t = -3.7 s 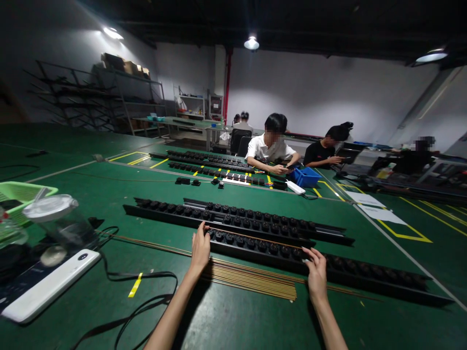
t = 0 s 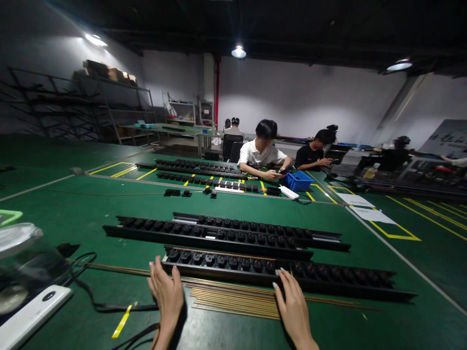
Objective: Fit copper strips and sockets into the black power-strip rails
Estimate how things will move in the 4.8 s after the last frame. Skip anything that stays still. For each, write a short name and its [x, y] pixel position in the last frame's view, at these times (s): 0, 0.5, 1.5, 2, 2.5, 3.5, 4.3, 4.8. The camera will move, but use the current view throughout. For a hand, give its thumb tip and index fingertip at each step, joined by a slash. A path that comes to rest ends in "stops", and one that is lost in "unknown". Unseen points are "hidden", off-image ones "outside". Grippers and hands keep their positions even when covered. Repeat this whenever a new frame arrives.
black power-strip rail with sockets: [271, 272] [279, 275] [289, 282] stops
left hand: [174, 268]/[157, 257] [181, 272]/[168, 257] [242, 268]/[241, 250] [236, 268]/[240, 249] [235, 271]/[239, 251] stops
right hand: [277, 287]/[278, 271] [289, 287]/[287, 279] [277, 276]/[284, 256] [254, 280]/[259, 256] [245, 276]/[244, 252] [259, 272]/[265, 253] [266, 273]/[274, 254] [270, 276]/[276, 256]

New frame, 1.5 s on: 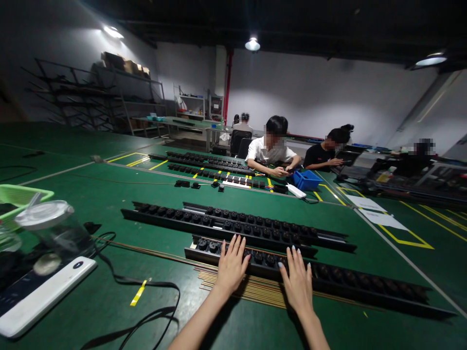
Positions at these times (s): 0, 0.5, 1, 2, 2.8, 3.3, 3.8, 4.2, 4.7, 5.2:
right hand: [281, 266]/[288, 250] [258, 268]/[264, 247] [249, 263]/[250, 242] [264, 261]/[270, 244] [270, 263]/[279, 246] [274, 266]/[280, 249] [277, 268]/[287, 251] [280, 269]/[291, 251] [274, 267]/[284, 250] [265, 264]/[276, 247]

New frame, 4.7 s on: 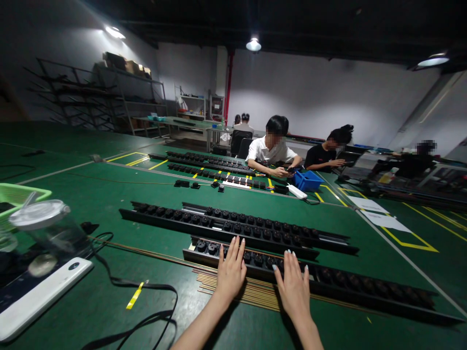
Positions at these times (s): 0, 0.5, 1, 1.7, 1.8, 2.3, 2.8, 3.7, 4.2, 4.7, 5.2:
right hand: [275, 271]/[285, 252] [265, 267]/[276, 249] [252, 266]/[261, 247] [245, 263]/[253, 245] [243, 263]/[249, 245] [237, 264]/[245, 246] [245, 263]/[245, 247] [242, 266]/[246, 246] [241, 265]/[246, 246] unknown

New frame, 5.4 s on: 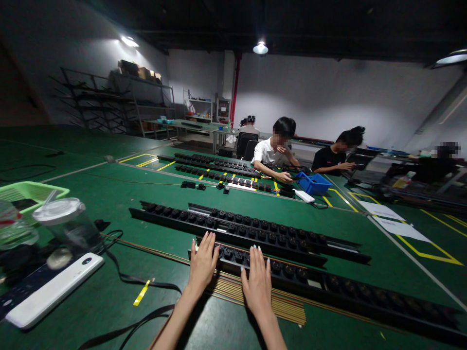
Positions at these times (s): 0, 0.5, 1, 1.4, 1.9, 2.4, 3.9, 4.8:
left hand: [217, 249]/[218, 234] [227, 252]/[225, 235] [234, 254]/[233, 237] [241, 256]/[241, 240] [251, 260]/[248, 242] [254, 263]/[254, 246] [253, 263]/[254, 245] [250, 263]/[252, 246]
right hand: [246, 268]/[251, 250] [245, 268]/[251, 249] [246, 269]/[251, 250] [247, 270]/[250, 250] [252, 270]/[251, 250] [249, 269]/[250, 249] [275, 271]/[285, 253] [289, 276]/[297, 259]

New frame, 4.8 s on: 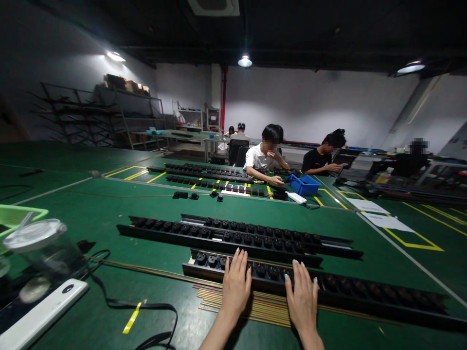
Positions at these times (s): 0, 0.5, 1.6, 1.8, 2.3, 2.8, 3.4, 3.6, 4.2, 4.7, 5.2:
left hand: [246, 270]/[248, 252] [245, 271]/[248, 252] [244, 270]/[247, 252] [244, 270]/[247, 253] [243, 272]/[248, 254] [241, 273]/[246, 254] [239, 269]/[243, 253] [231, 268]/[234, 250] [215, 264]/[217, 247] [207, 261]/[209, 245] [215, 263]/[216, 246]
right hand: [286, 279]/[293, 260] [282, 279]/[289, 259] [259, 273]/[263, 255] [259, 273]/[264, 256] [253, 277]/[253, 258] [246, 274]/[247, 257] stops

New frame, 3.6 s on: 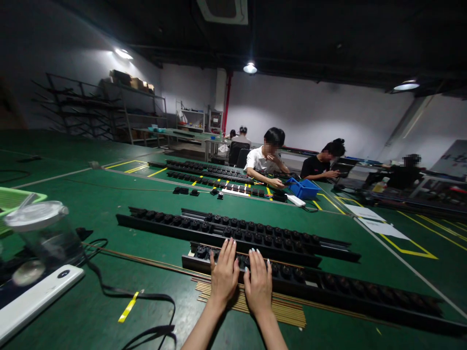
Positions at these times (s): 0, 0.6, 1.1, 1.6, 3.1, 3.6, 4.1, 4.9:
left hand: [233, 259]/[237, 242] [217, 255]/[220, 239] [210, 252]/[212, 237] [217, 254]/[219, 238] [242, 265]/[248, 248] [247, 269]/[254, 251] stops
right hand: [249, 269]/[250, 250] [249, 269]/[250, 250] [250, 269]/[250, 250] [250, 269]/[250, 250] [249, 268]/[250, 250] [251, 270]/[250, 250] [255, 269]/[258, 251] [266, 270]/[272, 252]

